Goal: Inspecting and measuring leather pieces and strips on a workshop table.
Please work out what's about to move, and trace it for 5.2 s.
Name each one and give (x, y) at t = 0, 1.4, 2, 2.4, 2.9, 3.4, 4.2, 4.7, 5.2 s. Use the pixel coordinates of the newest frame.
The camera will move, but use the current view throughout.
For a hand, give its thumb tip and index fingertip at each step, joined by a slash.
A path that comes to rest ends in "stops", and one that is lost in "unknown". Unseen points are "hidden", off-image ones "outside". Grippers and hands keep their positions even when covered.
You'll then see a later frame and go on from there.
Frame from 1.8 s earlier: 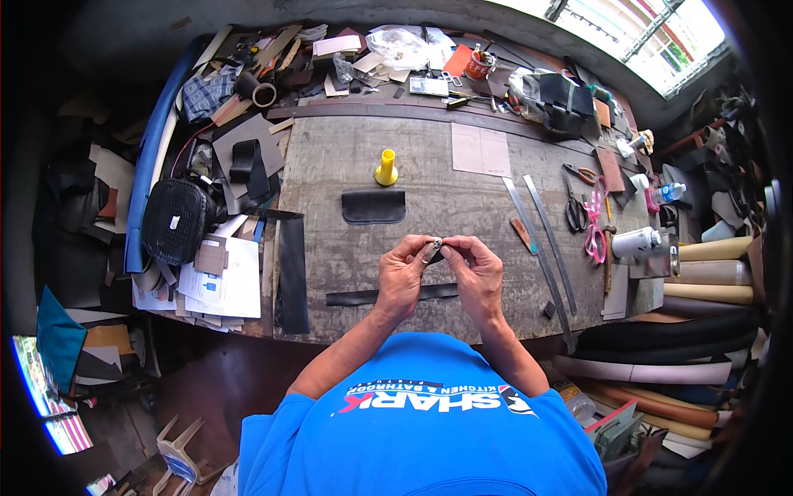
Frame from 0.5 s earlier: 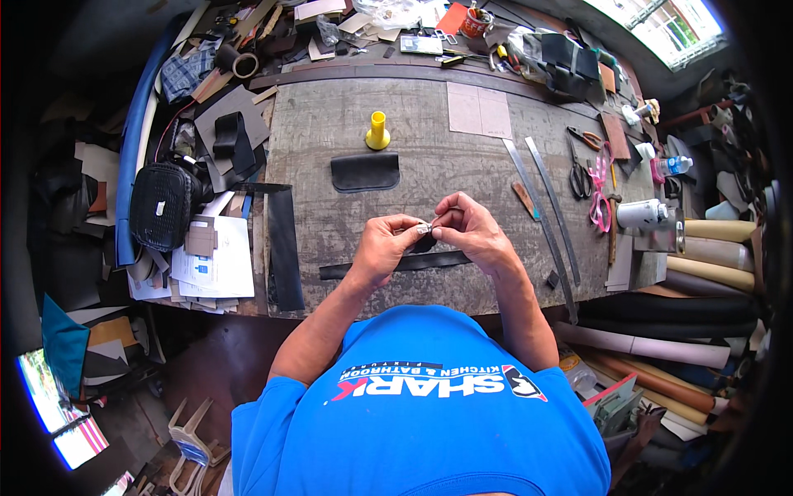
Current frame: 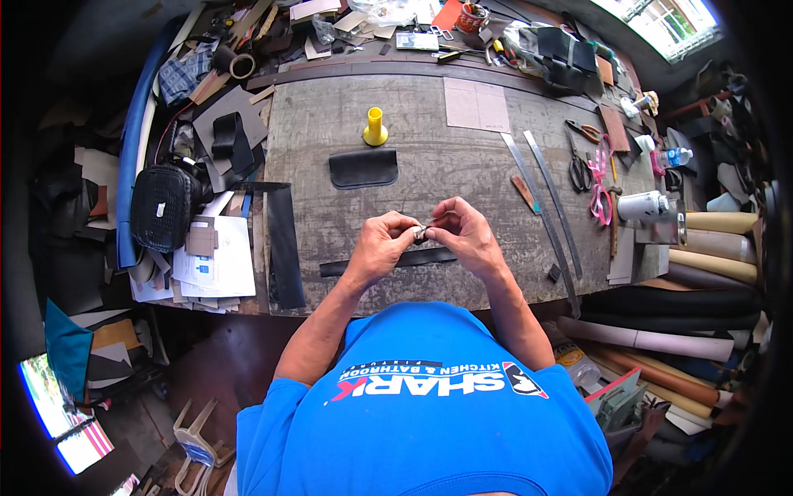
short black zipper with metal slider: (420, 234) (423, 256) (427, 266) (425, 258) (423, 255) (425, 257) (431, 247) stops
left hand: (418, 232)/(422, 228) (419, 253)/(422, 251) (421, 251)/(423, 249) (421, 244)/(423, 235) (417, 238)/(422, 232) (417, 240)/(422, 235) (428, 244)/(427, 232) (429, 240)/(425, 222) (430, 242)/(425, 225)
right hand: (431, 231)/(435, 214) (433, 253)/(433, 234) (434, 253)/(430, 242) (431, 244)/(428, 233) (430, 242)/(431, 226) (432, 246)/(434, 231) (439, 239)/(439, 231) stops

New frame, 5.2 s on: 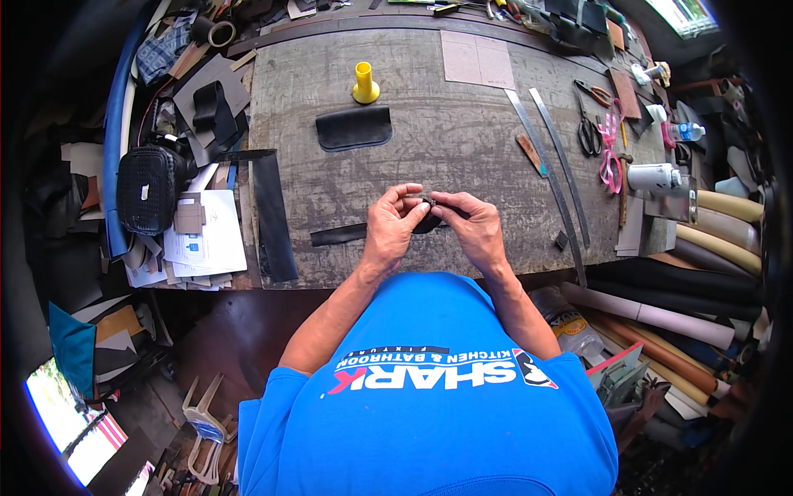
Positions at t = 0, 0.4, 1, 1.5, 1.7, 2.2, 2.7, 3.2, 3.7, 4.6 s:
short black zipper with metal slider: (426, 215) (425, 213) (424, 218) (425, 210) (425, 203) (433, 178) (437, 190) (436, 187) (435, 192) (430, 190)
left hand: (428, 207)/(421, 188) (426, 208)/(420, 189) (426, 209)/(420, 191) (427, 207)/(424, 191) (426, 195)/(421, 178) (420, 170)/(416, 152) (431, 178)/(428, 162) (428, 179)/(430, 166) (428, 185)/(434, 174) (428, 197)/(436, 193)
right hand: (438, 210)/(435, 195) (438, 213)/(432, 199) (436, 214)/(433, 202) (434, 212)/(432, 186) (434, 199)/(439, 166) (450, 194)/(460, 162) (449, 195)/(449, 179) (453, 183)/(453, 171) (447, 188)/(453, 172) (441, 200)/(445, 184)

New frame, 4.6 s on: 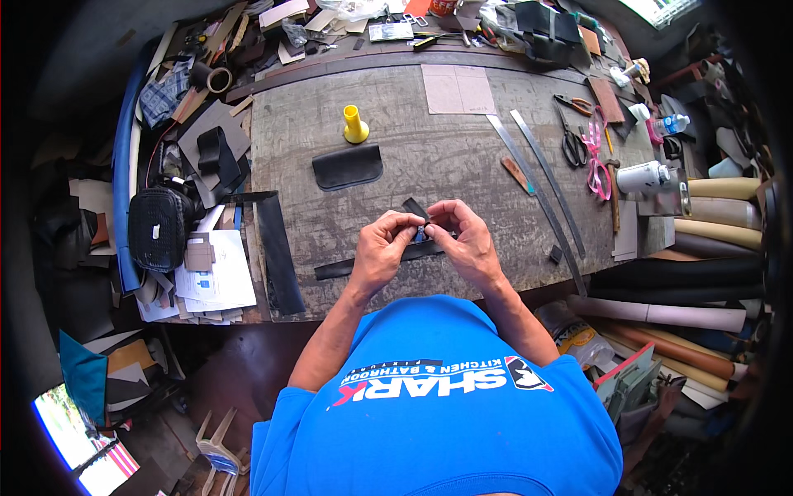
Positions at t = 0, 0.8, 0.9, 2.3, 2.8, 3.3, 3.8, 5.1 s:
short black zipper with metal slider: (419, 221) (422, 233) (422, 233) (424, 248) (422, 236) (423, 247) (422, 250) (428, 244)
left hand: (417, 228)/(424, 223) (417, 225)/(417, 212) (417, 226)/(418, 213) (418, 241)/(420, 233) (417, 251)/(421, 245) (417, 243)/(421, 238) (414, 242)/(417, 236) (424, 244)/(427, 231)
right hand: (429, 229)/(432, 214) (433, 228)/(426, 217) (433, 228)/(426, 218) (433, 243)/(433, 221) (432, 252)/(431, 230) (433, 247)/(432, 231) (431, 248)/(432, 227) (438, 244)/(434, 230)

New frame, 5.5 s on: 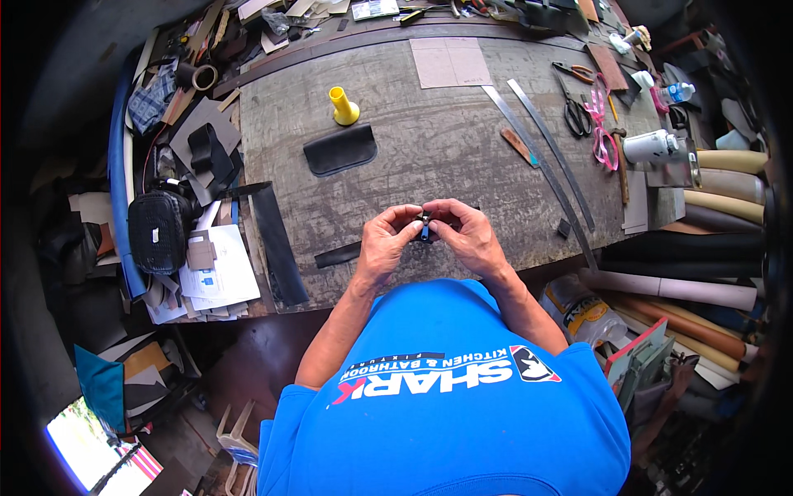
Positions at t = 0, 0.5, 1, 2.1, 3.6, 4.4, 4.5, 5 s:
short black zipper with metal slider: (425, 228) (425, 229) (427, 229) (422, 231) (423, 221) (430, 214) (433, 212) (436, 206)
left hand: (420, 224)/(422, 211) (424, 227)/(425, 213) (423, 223)/(424, 210) (422, 217)/(418, 200) (417, 198)/(422, 193) (428, 204)/(431, 195) (429, 204)/(432, 194) (433, 204)/(437, 191)
right hand: (435, 224)/(429, 208) (434, 227)/(427, 218) (437, 225)/(430, 214) (436, 222)/(429, 207) (440, 211)/(438, 200) (442, 213)/(440, 202) (442, 213)/(442, 198) (443, 206)/(446, 183)

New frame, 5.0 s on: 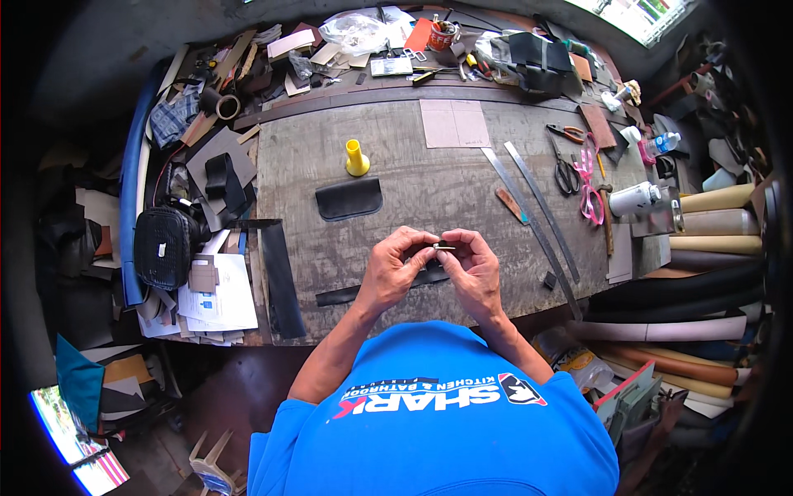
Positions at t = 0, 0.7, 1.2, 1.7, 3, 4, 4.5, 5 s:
short black zipper with metal slider: (436, 254) (439, 262) (441, 255) (449, 266) (444, 255) (436, 262) stops
left hand: (434, 253)/(437, 241) (436, 250)/(443, 246) (437, 252)/(441, 244) (447, 257)/(457, 247) (441, 240)/(448, 233) (435, 247)/(439, 243) (438, 251)/(443, 245) (438, 254)/(433, 230)
right hand: (442, 255)/(446, 235) (444, 258)/(449, 239) (447, 253)/(451, 244) (457, 262)/(468, 245) (452, 247)/(454, 222) (447, 253)/(444, 226) (451, 258)/(444, 241) (454, 258)/(446, 243)

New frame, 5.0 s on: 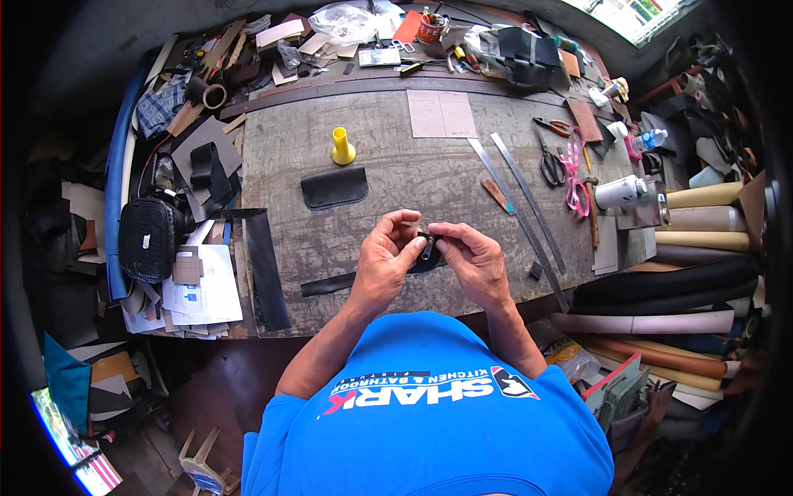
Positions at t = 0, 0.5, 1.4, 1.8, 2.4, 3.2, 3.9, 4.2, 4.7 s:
left hand: (425, 241)/(420, 217) (425, 241)/(421, 218) (419, 245)/(416, 229) (413, 240)/(414, 229) (412, 226)/(416, 224) (414, 236)/(418, 230) (405, 237)/(412, 238) (414, 236)/(424, 242) (420, 232)/(422, 238)
right hand: (441, 245)/(433, 230) (437, 247)/(430, 233) (433, 249)/(427, 237) (437, 249)/(448, 223) (431, 237)/(428, 228) (430, 245)/(434, 238) (426, 261)/(426, 256) (435, 252)/(435, 245) (434, 255)/(430, 246)

